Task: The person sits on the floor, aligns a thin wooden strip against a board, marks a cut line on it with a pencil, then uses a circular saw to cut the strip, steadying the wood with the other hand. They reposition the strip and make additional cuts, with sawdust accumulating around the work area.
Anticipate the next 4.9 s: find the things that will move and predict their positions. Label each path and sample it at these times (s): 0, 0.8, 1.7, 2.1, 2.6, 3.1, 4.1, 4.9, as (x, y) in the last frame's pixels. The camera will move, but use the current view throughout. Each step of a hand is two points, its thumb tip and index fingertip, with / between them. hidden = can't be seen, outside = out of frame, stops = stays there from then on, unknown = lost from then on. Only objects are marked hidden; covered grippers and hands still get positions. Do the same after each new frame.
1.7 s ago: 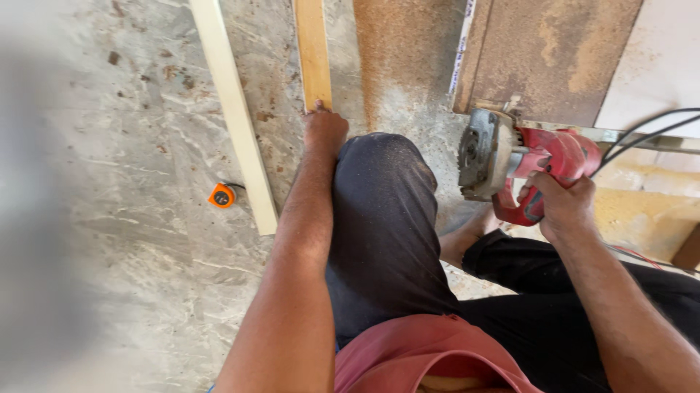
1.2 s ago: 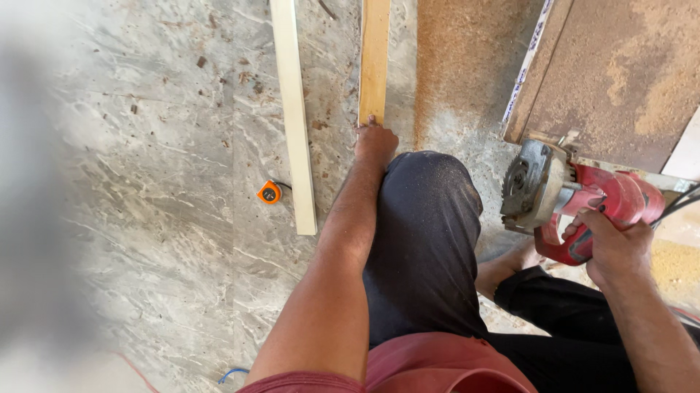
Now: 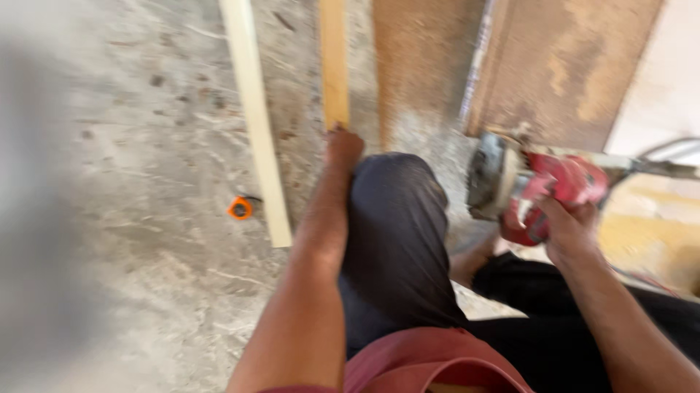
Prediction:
red circular saw: (532, 184) (538, 181) (533, 175) (528, 178) (525, 180) (529, 179) (549, 147) (566, 128)
left hand: (352, 143)/(350, 142) (357, 151)/(357, 139) (361, 147)/(359, 139) (352, 148)/(349, 143) (344, 150)/(340, 148) (350, 149)/(347, 149) (366, 148)/(364, 134) (374, 143)/(370, 130)
right hand: (541, 198)/(552, 178) (559, 198)/(563, 191) (544, 200)/(547, 195) (531, 203)/(532, 200) (521, 203)/(520, 203) (531, 203)/(528, 203) (571, 178)/(575, 166) (590, 149)/(598, 142)

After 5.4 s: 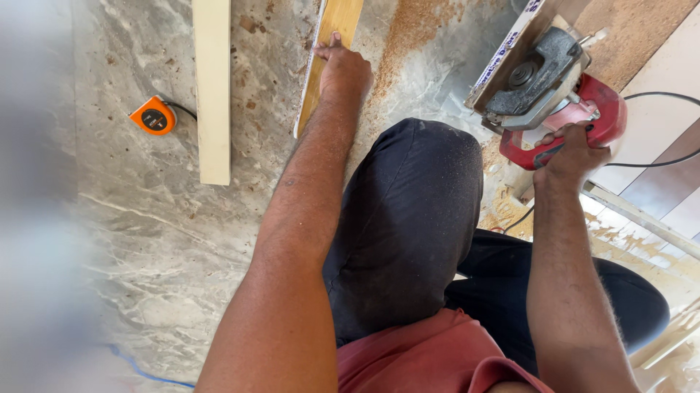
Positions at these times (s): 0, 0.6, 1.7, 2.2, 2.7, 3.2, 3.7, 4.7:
red circular saw: (555, 100) (575, 68) outside outside outside outside outside outside
left hand: (349, 75)/(343, 56) (340, 82)/(340, 63) outside outside outside outside (365, 0)/outside (361, 3)/outside
right hand: (569, 125)/(576, 119) (595, 87)/(609, 87) outside outside outside outside outside outside

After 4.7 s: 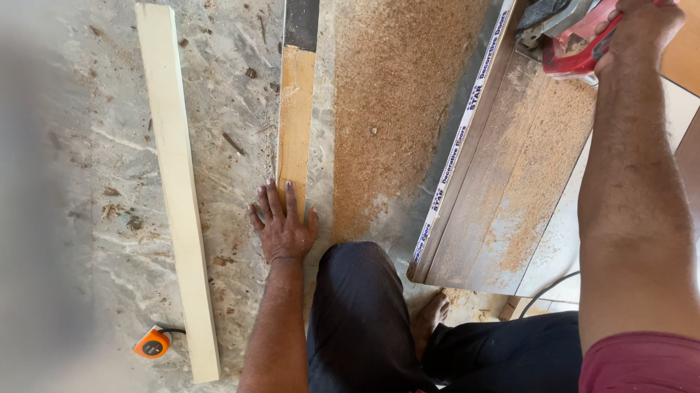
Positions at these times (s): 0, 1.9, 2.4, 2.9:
red circular saw: (580, 24) hidden hidden (544, 27)

